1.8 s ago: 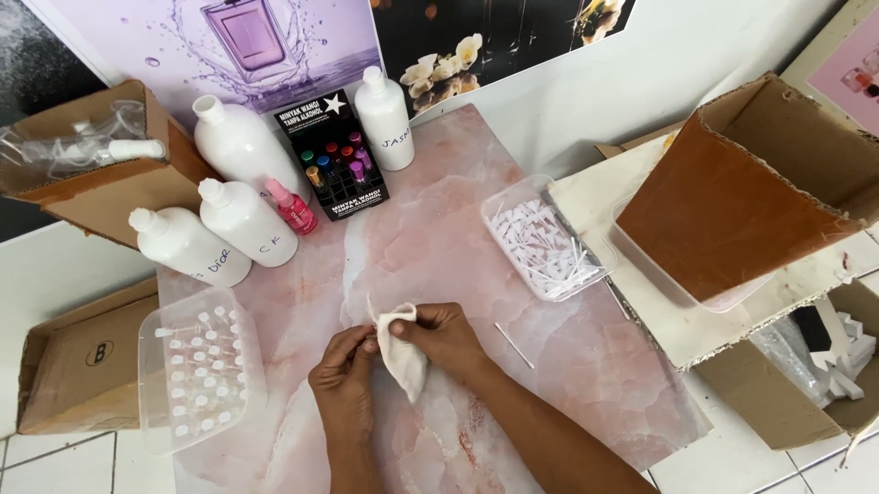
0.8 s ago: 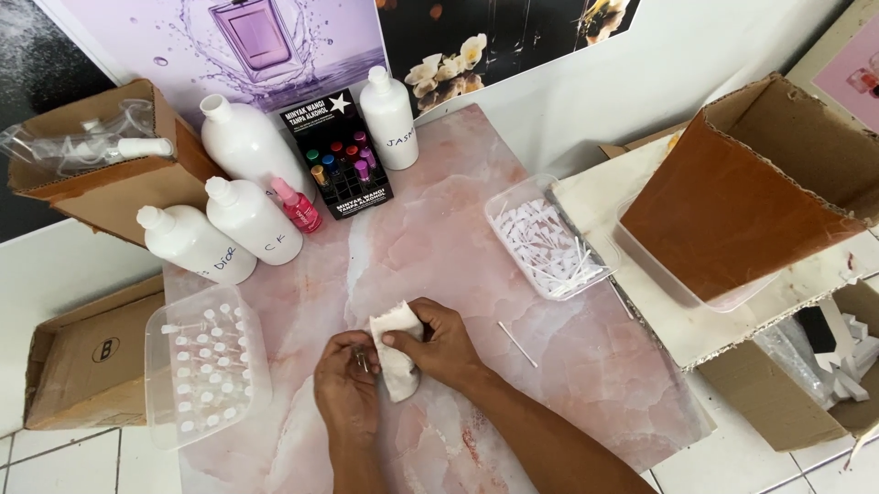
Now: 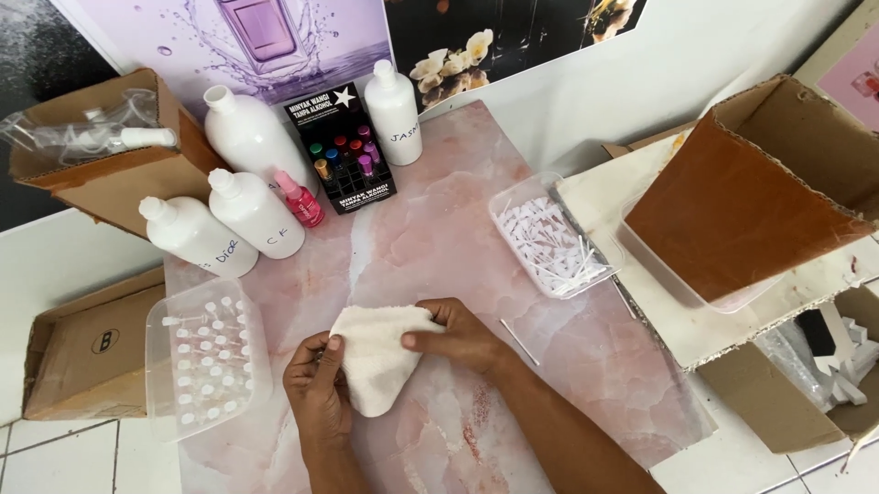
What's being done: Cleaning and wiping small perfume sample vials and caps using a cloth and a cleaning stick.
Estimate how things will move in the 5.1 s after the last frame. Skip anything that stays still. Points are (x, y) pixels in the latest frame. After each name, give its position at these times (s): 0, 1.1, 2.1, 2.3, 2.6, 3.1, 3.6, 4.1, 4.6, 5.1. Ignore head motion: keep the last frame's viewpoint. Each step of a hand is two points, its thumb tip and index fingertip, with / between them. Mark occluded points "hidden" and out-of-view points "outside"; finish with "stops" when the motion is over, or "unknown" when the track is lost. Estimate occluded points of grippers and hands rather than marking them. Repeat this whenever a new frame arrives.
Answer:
small white cloth: (376, 354) (395, 339) (413, 339) (400, 346) (381, 356) (384, 333) (374, 354) (381, 356) (379, 353) (393, 347)
small clear glass vial: hidden (370, 327) (390, 331) hidden hidden hidden hidden hidden hidden hidden
left hand: (337, 339)/(338, 339) (366, 333)/(366, 319) (400, 338)/(390, 320) (387, 332)/(368, 303) (374, 336)/(362, 318) (380, 334)/(384, 321) (382, 344)/(375, 325) stops
right hand: (402, 341)/(398, 334) (400, 328)/(380, 316) (403, 313)/(396, 322) (400, 323)/(382, 323) (398, 341)/(368, 338) (402, 329)/(384, 339) (392, 336)/(382, 320) (395, 338)/(376, 326) (395, 339)/(378, 326) (399, 319)/(387, 309)

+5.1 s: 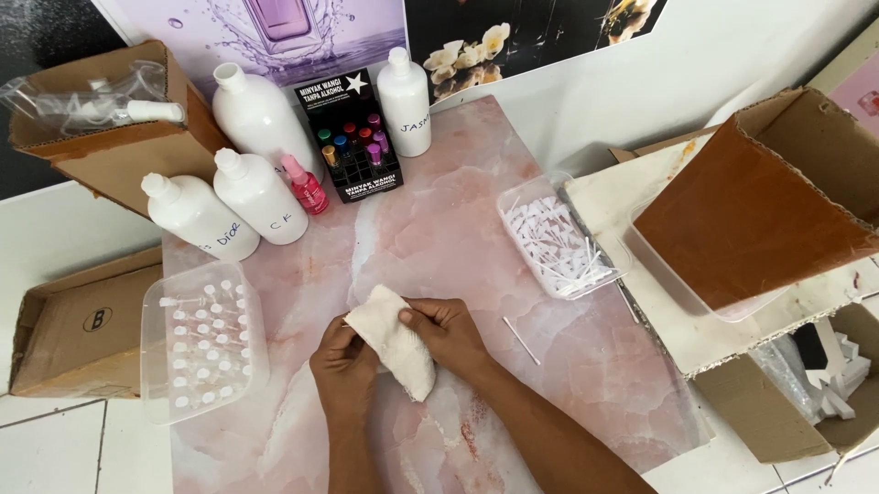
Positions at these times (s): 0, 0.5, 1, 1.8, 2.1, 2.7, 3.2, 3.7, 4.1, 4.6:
small white cloth: (394, 342) (390, 370) (404, 354) (402, 347) (412, 369) (411, 382) (416, 357) (396, 358) (403, 360) (414, 358)
small clear glass vial: hidden (363, 330) hidden hidden hidden hidden (364, 329) (378, 325) (386, 329) hidden
left hand: (381, 334)/(379, 315) (349, 317)/(357, 306) (395, 345)/(399, 336) (358, 336)/(367, 324) (359, 324)/(367, 339) (344, 335)/(340, 314) (374, 337)/(369, 316) (372, 327)/(374, 317) (390, 339)/(388, 321) (412, 356)/(397, 325)
right hand: (401, 313)/(389, 302) (378, 346)/(398, 346) (402, 329)/(416, 326) (444, 283)/(415, 298) (404, 325)/(387, 323) (424, 296)/(414, 298) (419, 313)/(427, 320) (399, 332)/(386, 310) (414, 330)/(392, 317) (420, 318)/(404, 316)

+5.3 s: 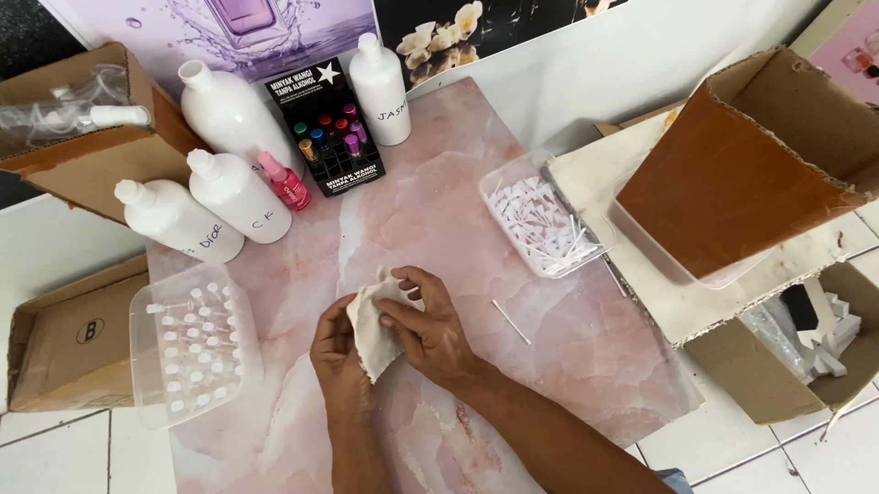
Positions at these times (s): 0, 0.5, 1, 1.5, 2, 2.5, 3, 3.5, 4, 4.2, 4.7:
small white cloth: (375, 324) (361, 321) (354, 328) (351, 337) (352, 345) (373, 328) (356, 338) (382, 327) (388, 324) (386, 334) (377, 319)
left hand: (382, 322)/(358, 296) (369, 320)/(335, 297) (368, 343)/(357, 313) (368, 328)/(367, 331) (372, 341)/(367, 332) (372, 336)/(370, 312) (380, 341)/(373, 328) (368, 331)/(369, 315) (380, 327)/(371, 303) (368, 313)/(371, 294) (369, 318)/(363, 310)
right hand: (392, 312)/(375, 302) (381, 321)/(371, 305) (388, 320)/(370, 322) (385, 329)/(366, 332) (385, 331)/(367, 337) (383, 325)/(377, 303) (392, 327)/(372, 337) (394, 315)/(390, 293) (396, 306)/(386, 294) (385, 321)/(377, 318) (386, 315)/(380, 294)

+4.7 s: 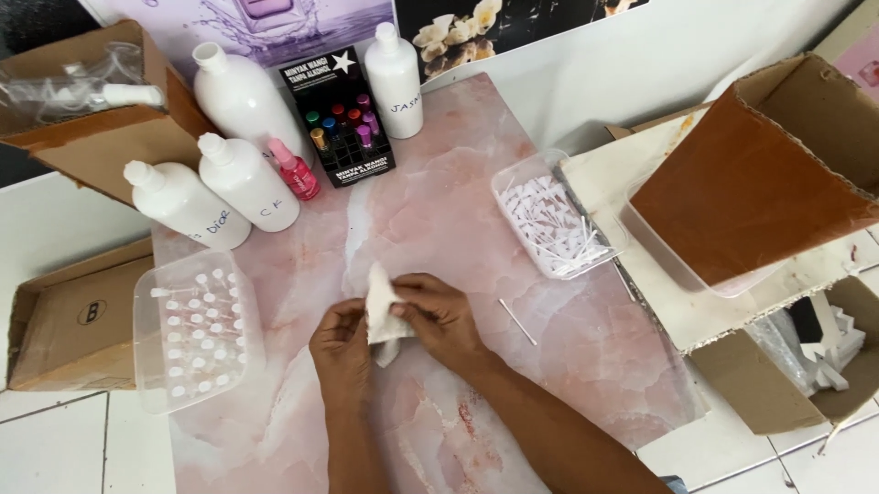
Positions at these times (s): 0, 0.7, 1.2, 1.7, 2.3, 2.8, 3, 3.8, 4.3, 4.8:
small white cloth: (385, 313) (409, 313) (371, 302) (376, 321) (398, 327) (401, 323) (395, 323) (391, 323) (399, 318) (398, 336)
small clear glass vial: hidden hidden hidden hidden hidden (378, 309) (359, 310) (365, 308) (369, 306) hidden
left hand: (375, 311)/(370, 303) (417, 329)/(401, 312) (385, 318)/(365, 295) (374, 318)/(377, 302) (386, 317)/(384, 306) (373, 317)/(368, 303) (354, 310)/(353, 301) (347, 314)/(347, 314) (370, 319)/(364, 306) (386, 327)/(379, 310)
right hand: (394, 310)/(388, 288) (406, 292)/(401, 292) (386, 321)/(372, 300) (399, 319)/(380, 324) (395, 308)/(378, 297) (397, 304)/(396, 312) (404, 294)/(401, 313) (407, 286)/(413, 315) (454, 263)/(388, 301) (392, 313)/(388, 303)

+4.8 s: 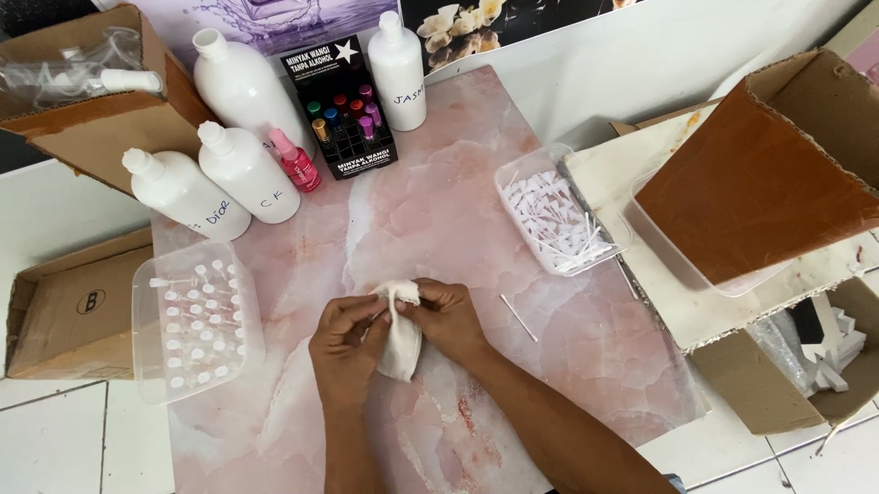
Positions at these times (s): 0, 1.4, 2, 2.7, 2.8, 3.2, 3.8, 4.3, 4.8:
small white cloth: (400, 328) (382, 315) (399, 318) (392, 361) (388, 362) (401, 317) stops
small clear glass vial: hidden hidden (376, 298) (337, 308) (336, 308) (370, 307) (379, 310) (365, 298) (361, 303)
white cotton swab: (518, 317) (518, 317) (518, 317) (518, 317) (518, 317) (518, 317) (469, 298) (402, 288) (394, 295)
left hand: (388, 318)/(381, 301) (381, 310)/(371, 297) (376, 310)/(369, 298) (340, 316)/(333, 300) (338, 316)/(333, 298) (372, 308)/(371, 295) (379, 314)/(377, 290) (372, 305)/(366, 287) (372, 309)/(360, 282)
right hand: (394, 304)/(390, 294) (384, 318)/(371, 301) (397, 297)/(388, 289) (386, 327)/(384, 319) (384, 347)/(385, 325) (424, 299)/(419, 285) (479, 305)/(481, 302) (416, 284)/(412, 289) (409, 288)/(407, 294)

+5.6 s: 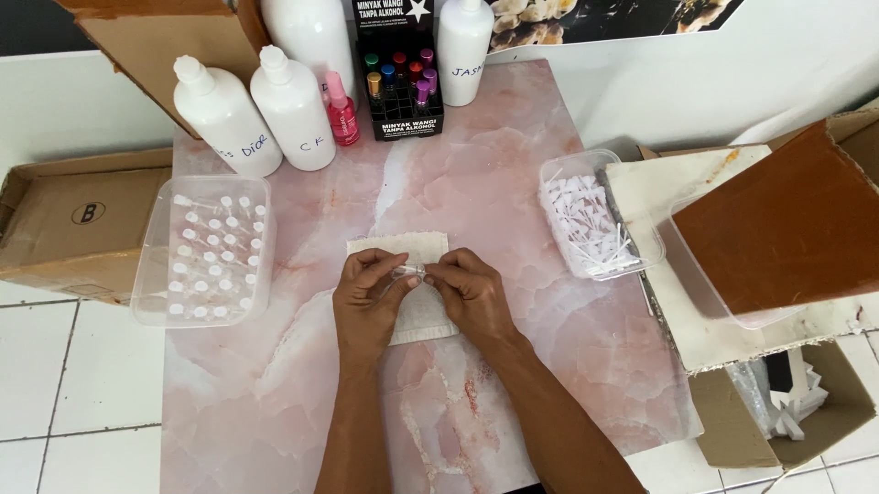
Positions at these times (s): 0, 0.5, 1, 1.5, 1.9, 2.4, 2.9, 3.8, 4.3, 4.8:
small clear glass vial: (404, 272) (398, 264) (397, 270) (401, 270) (396, 267) (400, 270) (391, 266) (391, 266) (378, 262) (393, 265)
white cotton swab: (420, 272) (408, 273) (409, 275) (410, 278) (405, 272) (410, 277) (410, 283) (426, 280) (400, 275) (406, 273)
left hand: (419, 278)/(405, 254) (406, 275)/(390, 251) (410, 276)/(386, 253) (408, 279)/(390, 250) (407, 280)/(381, 254) (399, 276)/(393, 254) (393, 270)/(382, 254) (393, 267)/(384, 253) (380, 265)/(370, 250) (394, 270)/(388, 251)
right hand: (431, 273)/(418, 270) (415, 280)/(411, 273) (422, 275)/(410, 276) (416, 277)/(406, 278) (420, 276)/(409, 272) (418, 276)/(413, 279) (419, 283)/(407, 283) (410, 286)/(411, 270) (411, 298)/(405, 271) (429, 279)/(414, 273)

